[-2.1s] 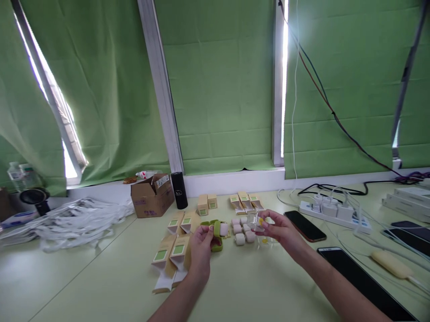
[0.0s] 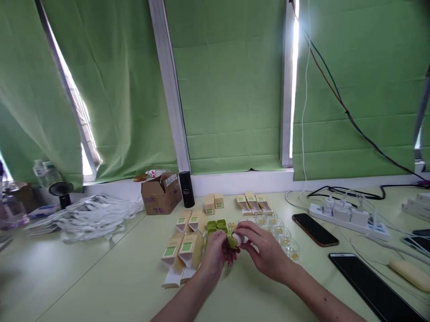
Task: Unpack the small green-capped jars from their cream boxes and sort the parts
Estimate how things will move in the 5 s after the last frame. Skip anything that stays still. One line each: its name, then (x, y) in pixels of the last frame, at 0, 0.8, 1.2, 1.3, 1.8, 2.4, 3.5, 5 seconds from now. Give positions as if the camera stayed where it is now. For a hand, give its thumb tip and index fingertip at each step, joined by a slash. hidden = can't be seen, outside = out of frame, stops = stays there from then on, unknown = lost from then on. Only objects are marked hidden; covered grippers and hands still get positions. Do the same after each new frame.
green square cap: (232, 240) (246, 228) (244, 228) (243, 229) (238, 233) (237, 234) (236, 234) (230, 228)
pale pink cylindrical insert: (238, 239) (245, 234) (249, 232) (248, 232) (245, 235) (244, 237) (243, 236) (256, 221)
left hand: (231, 229)/(230, 240) (226, 225)/(225, 236) (233, 233)/(231, 225) (236, 235)/(233, 223) (240, 237)/(239, 225) (241, 240)/(242, 227) (239, 238)/(241, 228) (232, 232)/(228, 219)
right hand: (246, 243)/(234, 234) (252, 225)/(247, 228) (246, 231)/(246, 224) (245, 233)/(246, 225) (249, 239)/(241, 229) (247, 241)/(238, 230) (247, 240)/(239, 229) (261, 221)/(256, 215)

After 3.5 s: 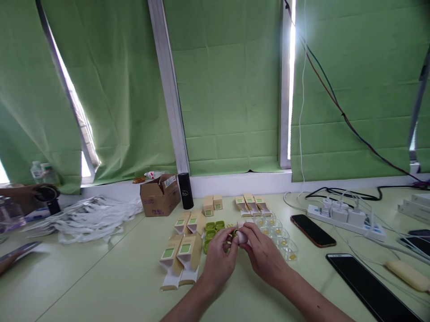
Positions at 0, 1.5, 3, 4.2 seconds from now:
pale pink cylindrical insert: (241, 237) (255, 222) (258, 247) hidden
left hand: (237, 239)/(239, 229) (230, 233)/(226, 220) (233, 235)/(226, 222) (245, 244)/(240, 233)
right hand: (245, 241)/(237, 230) (259, 222)/(254, 216) (269, 251)/(259, 246) (244, 247)/(244, 231)

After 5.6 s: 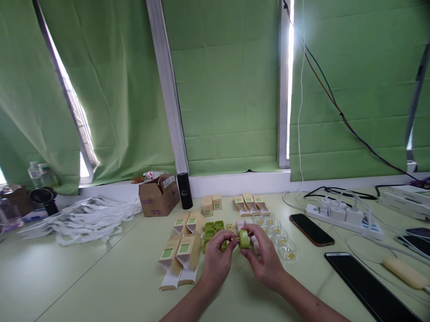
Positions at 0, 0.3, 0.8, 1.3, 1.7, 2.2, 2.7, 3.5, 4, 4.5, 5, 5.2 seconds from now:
green square cap: (244, 239) (244, 240) (243, 241) (242, 236) (240, 237) (240, 240) (242, 243) (241, 240) (241, 239) (226, 230) (220, 223) (220, 223)
small gold ring fitting: (237, 239) (237, 239) (237, 239) hidden hidden hidden hidden (243, 242) (243, 242) (247, 236) (241, 239) (239, 241)
left hand: (236, 239)/(238, 239) (237, 240)/(238, 242) (238, 241)/(238, 243) (239, 241)/(236, 226) (241, 244)/(239, 226) (239, 248)/(241, 232) (241, 249)/(244, 235) (238, 247)/(240, 233) (238, 246)/(239, 232) (227, 235)/(224, 221) (219, 226)/(218, 223) (220, 225)/(219, 226)
right hand: (245, 248)/(242, 232) (245, 250)/(241, 232) (245, 251)/(239, 234) (243, 243)/(237, 225) (246, 244)/(241, 230) (249, 243)/(238, 237) (251, 240)/(243, 244) (250, 240)/(246, 249) (249, 240)/(246, 248) (252, 237)/(246, 241) (240, 241)/(237, 245) (238, 240)/(236, 245)

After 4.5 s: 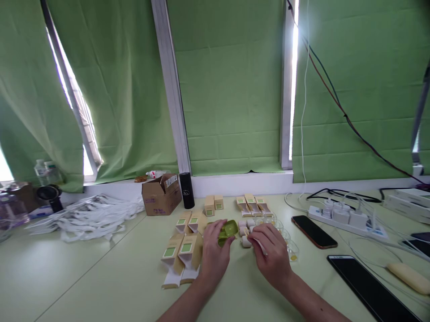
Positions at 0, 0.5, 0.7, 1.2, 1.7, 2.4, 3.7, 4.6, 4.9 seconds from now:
green square cap: (228, 230) (221, 224) (221, 223) (223, 223) (219, 211) (226, 259) stops
small gold ring fitting: (249, 236) (243, 240) (241, 241) (236, 244) stops
left hand: (229, 235)/(226, 222) (221, 226)/(220, 224) (222, 225)/(221, 226) (220, 221)/(222, 231) (220, 215)/(219, 221) (222, 264)/(223, 273) (213, 209)/(213, 199) (219, 208)/(219, 199) (226, 207)/(224, 200)
right hand: (254, 238)/(248, 241) (242, 242)/(239, 246) (240, 241)/(237, 246) (239, 270)/(238, 277) (238, 276)/(237, 282) (238, 276)/(237, 282) (237, 278)/(238, 283) (234, 282)/(235, 286) (234, 282)/(236, 286)

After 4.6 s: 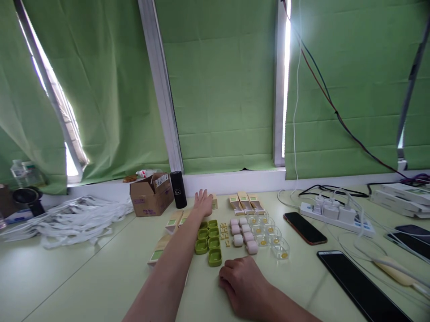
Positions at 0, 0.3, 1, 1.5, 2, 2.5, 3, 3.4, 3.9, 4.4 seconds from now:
cream box with green label: (214, 203) (216, 207) (226, 217) (231, 234) (238, 237) (229, 237) (223, 237) (223, 237) (226, 237) (227, 238)
left hand: (211, 207)/(212, 198) (219, 206)/(216, 199) (223, 208)/(218, 208) (221, 228)/(218, 227) (220, 233)/(218, 227) (233, 238)/(225, 225) (222, 241)/(223, 230) (224, 244)/(231, 237) (224, 245)/(233, 234) (220, 247)/(227, 229)
right hand: (224, 284)/(226, 288) (224, 284)/(226, 288) (238, 241)/(241, 228) (233, 244)/(239, 224) (249, 227)/(243, 224) (244, 232)/(242, 223) (243, 241)/(242, 225) (242, 245)/(240, 227) (242, 245)/(240, 227) (247, 237)/(244, 225)

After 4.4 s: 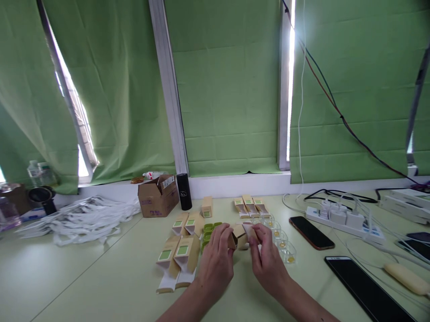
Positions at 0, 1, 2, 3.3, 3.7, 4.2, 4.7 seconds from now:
cream box with green label: (237, 236) (238, 237) (236, 234) (222, 225) (222, 224) (222, 226) (234, 236)
green-capped clear jar: hidden (237, 238) hidden (256, 232) (240, 273) (241, 278) (242, 280)
left hand: (226, 248)/(233, 231) (228, 250)/(233, 224) (232, 249)/(242, 230) (223, 233)/(215, 213) (216, 225)/(214, 217) (219, 227)/(223, 223) (225, 229)/(228, 224)
right hand: (253, 239)/(250, 227) (255, 243)/(245, 235) (245, 238)/(244, 243) (261, 223)/(262, 228) (241, 257)/(242, 260) (239, 256)/(239, 258) (242, 241)/(236, 234)

